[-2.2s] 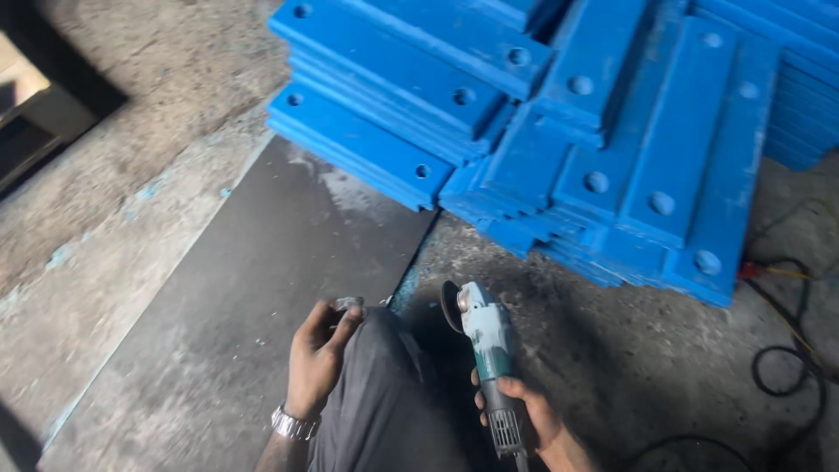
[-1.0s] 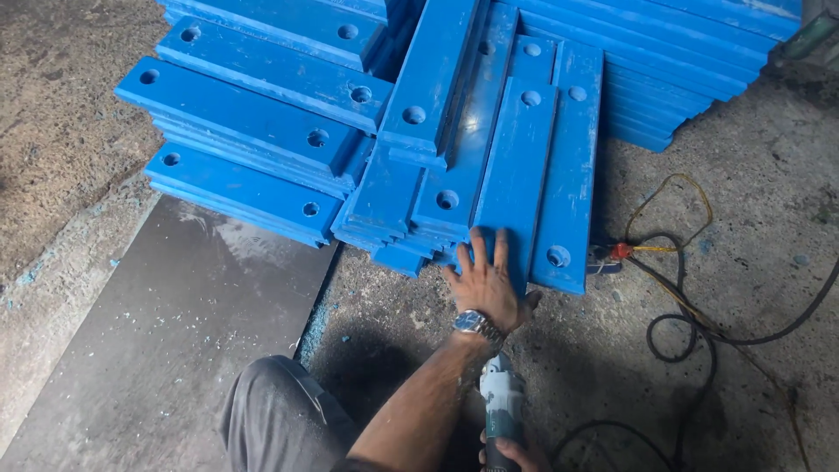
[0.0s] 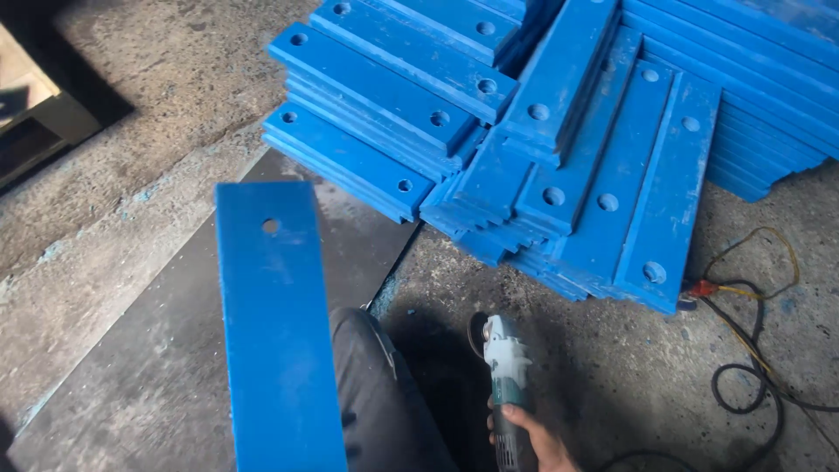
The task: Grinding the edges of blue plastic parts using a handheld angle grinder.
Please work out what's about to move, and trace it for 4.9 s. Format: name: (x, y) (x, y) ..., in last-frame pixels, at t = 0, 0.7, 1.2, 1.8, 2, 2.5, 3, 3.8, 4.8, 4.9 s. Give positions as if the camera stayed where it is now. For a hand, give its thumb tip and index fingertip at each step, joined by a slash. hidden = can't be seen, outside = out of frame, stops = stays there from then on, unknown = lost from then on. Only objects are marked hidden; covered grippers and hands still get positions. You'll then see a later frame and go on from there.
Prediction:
angle grinder: (507, 383) (405, 366) (387, 351) (358, 323) (357, 323) (319, 363) (340, 330) (337, 317) (349, 313) (351, 305)
blue plastic plate with two holes: (385, 298) (188, 367) (222, 395) (219, 399) (219, 400) (220, 400) (225, 397) (228, 376) (244, 366) (245, 364)
right hand: (505, 410)/(493, 403) (406, 399)/(403, 365) (382, 390)/(385, 345) (351, 355)/(360, 314) (350, 355)/(361, 308) (320, 397)/(330, 334) (336, 364)/(349, 309) (324, 354)/(349, 306) (339, 339)/(350, 297) (341, 335)/(352, 294)

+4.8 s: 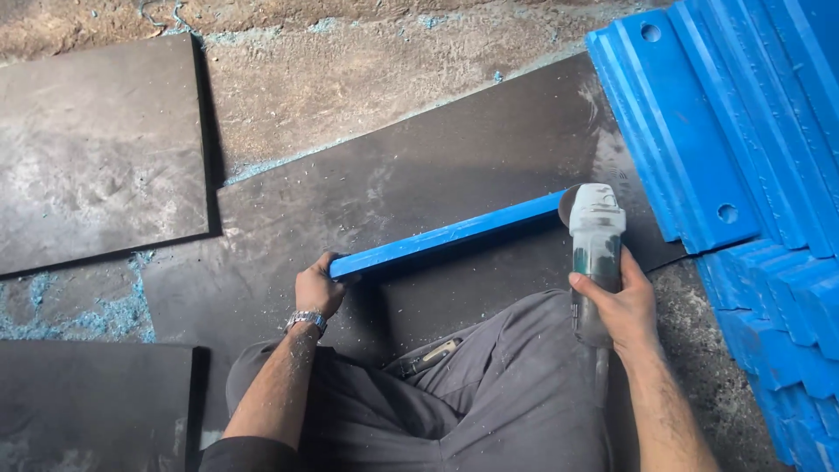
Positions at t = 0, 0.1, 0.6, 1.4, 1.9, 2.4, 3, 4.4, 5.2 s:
angle grinder: (595, 256) (601, 248) (451, 268) (509, 263) (455, 291) (472, 287) (396, 304) (390, 320) (618, 256)
blue plastic plate with two holes: (454, 232) (457, 231) (461, 224) (437, 219) (473, 224) (472, 230) (469, 230) (469, 238) (467, 241)
left hand: (356, 274)/(344, 258) (358, 275)/(346, 258) (351, 272)/(345, 248) (342, 260)/(323, 235) (362, 274)/(351, 250) (361, 280)/(356, 254) (361, 279)/(352, 255) (356, 287)/(354, 259) (351, 293)/(350, 260)
right hand: (572, 276)/(600, 238) (574, 272)/(603, 236) (449, 309)/(479, 251) (492, 299)/(525, 254) (444, 325)/(471, 267) (450, 321)/(478, 267) (384, 343)/(402, 279) (379, 354)/(398, 292) (593, 274)/(606, 253)

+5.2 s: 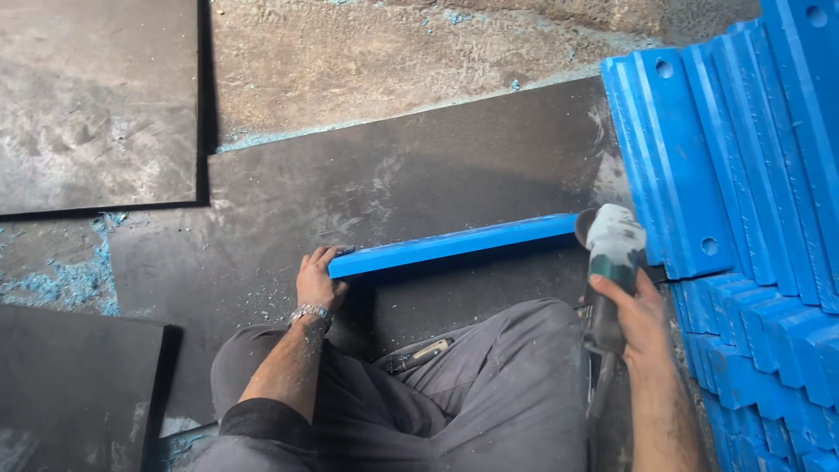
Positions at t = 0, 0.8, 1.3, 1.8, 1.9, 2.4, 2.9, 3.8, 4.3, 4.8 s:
angle grinder: (612, 269) (470, 367) (435, 356) (580, 316) (607, 306) (662, 323) (642, 400) (643, 428) (634, 424) (615, 415)
blue plastic plate with two holes: (461, 243) (480, 245) (477, 248) (481, 247) (480, 246) (478, 224) (512, 299) (499, 303) (500, 302) (493, 302)
left hand: (340, 284)/(342, 250) (377, 265)/(375, 234) (377, 266)/(375, 236) (377, 263)/(379, 232) (374, 263)/(378, 231) (363, 258)/(363, 225) (502, 357)/(527, 334) (500, 348)/(525, 327) (501, 347)/(522, 324) (495, 345)/(514, 319)
right hand: (589, 284)/(600, 265) (473, 417)/(480, 341) (435, 404)/(449, 329) (571, 337)/(574, 306) (596, 323)/(597, 301) (653, 341)/(653, 321) (630, 435)/(618, 380) outside/(650, 403) outside/(633, 404) outside/(610, 401)

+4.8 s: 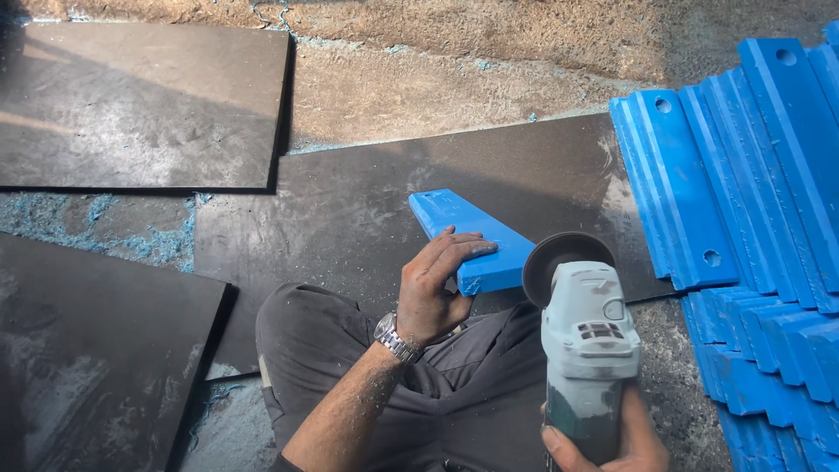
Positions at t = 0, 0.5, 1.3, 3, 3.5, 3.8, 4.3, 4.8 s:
angle grinder: (589, 374) (586, 373) (545, 395) hidden hidden hidden (717, 413) (640, 310)
blue plastic plate with two holes: (472, 237) (467, 238) (471, 240) (476, 268) (479, 271) (478, 270) (485, 201) (451, 216)
left hand: (474, 280)/(486, 247) (477, 283)/(489, 249) (494, 291)/(488, 252) (489, 350)/(502, 302) (491, 360)/(504, 309) (493, 356)/(504, 307) (462, 203)/(461, 176) (464, 225)/(468, 203)
right hand: (548, 436)/(586, 365) (551, 440)/(587, 365) (529, 453)/(570, 368) unknown

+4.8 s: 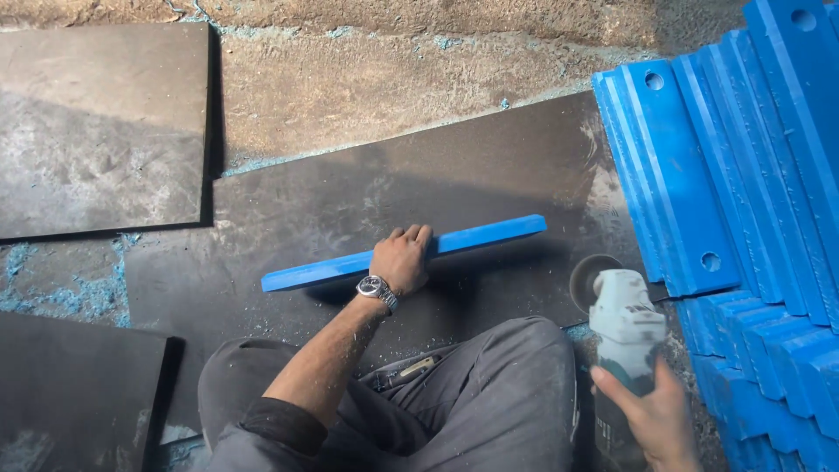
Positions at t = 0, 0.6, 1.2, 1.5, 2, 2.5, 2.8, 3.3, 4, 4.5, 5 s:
angle grinder: (624, 354) (586, 281) (487, 294) (506, 296) (576, 276) (474, 287) (440, 295) (407, 314) (395, 315) (403, 330) (523, 290)
blue plastic plate with two holes: (406, 252) (418, 253) (414, 257) (415, 258) (468, 240) (474, 241) (476, 242) (477, 247) (477, 246) (473, 248) (470, 243)
left hand: (422, 260)/(424, 236) (377, 274)/(371, 252) (353, 273)/(348, 262) (353, 272)/(347, 263) (397, 265)/(399, 249) (356, 281)/(356, 260) (356, 288)/(358, 261) stops
right hand: (600, 375)/(622, 345) (560, 297)/(581, 276) (475, 317)/(504, 284) (492, 318)/(516, 290) (552, 294)/(576, 278) (459, 310)/(490, 278) (423, 326)/(448, 289) (394, 339)/(421, 302) (378, 345)/(408, 304) (389, 359)/(413, 310) (508, 310)/(518, 289)

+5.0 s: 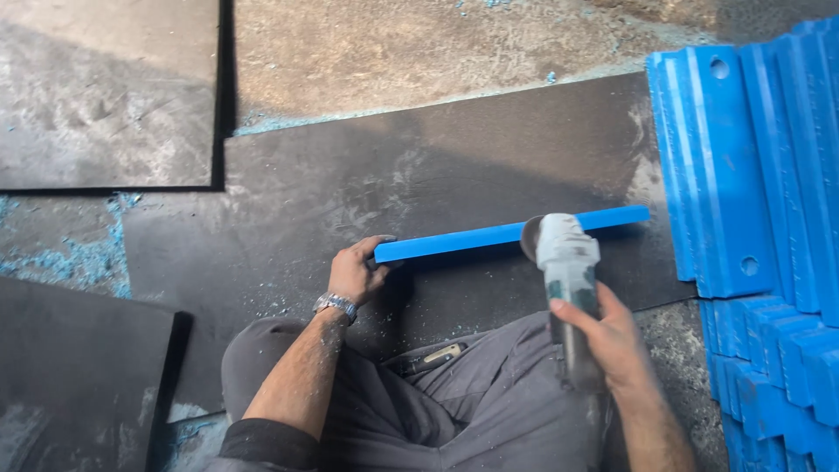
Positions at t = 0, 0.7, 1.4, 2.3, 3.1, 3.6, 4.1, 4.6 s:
angle grinder: (570, 288) (587, 346) (432, 345) (693, 298) (640, 389) (673, 436) outside outside
blue plastic plate with two holes: (513, 233) (517, 252) (513, 249) (503, 254) (446, 328) (537, 409) (507, 393) (493, 372)
left hand: (389, 270)/(392, 241) (389, 288)/(391, 254) (383, 292)/(389, 251) (380, 291)/(393, 248) (441, 351)/(436, 307) (531, 435)/(567, 416) (501, 429)/(537, 411) (492, 415)/(529, 394)
right hand: (555, 309)/(562, 286) (578, 373)/(582, 338) (421, 379)/(440, 320) (673, 307)/(680, 292) (618, 430)/(635, 376) outside/(658, 417) outside/(673, 458) outside/(632, 458)

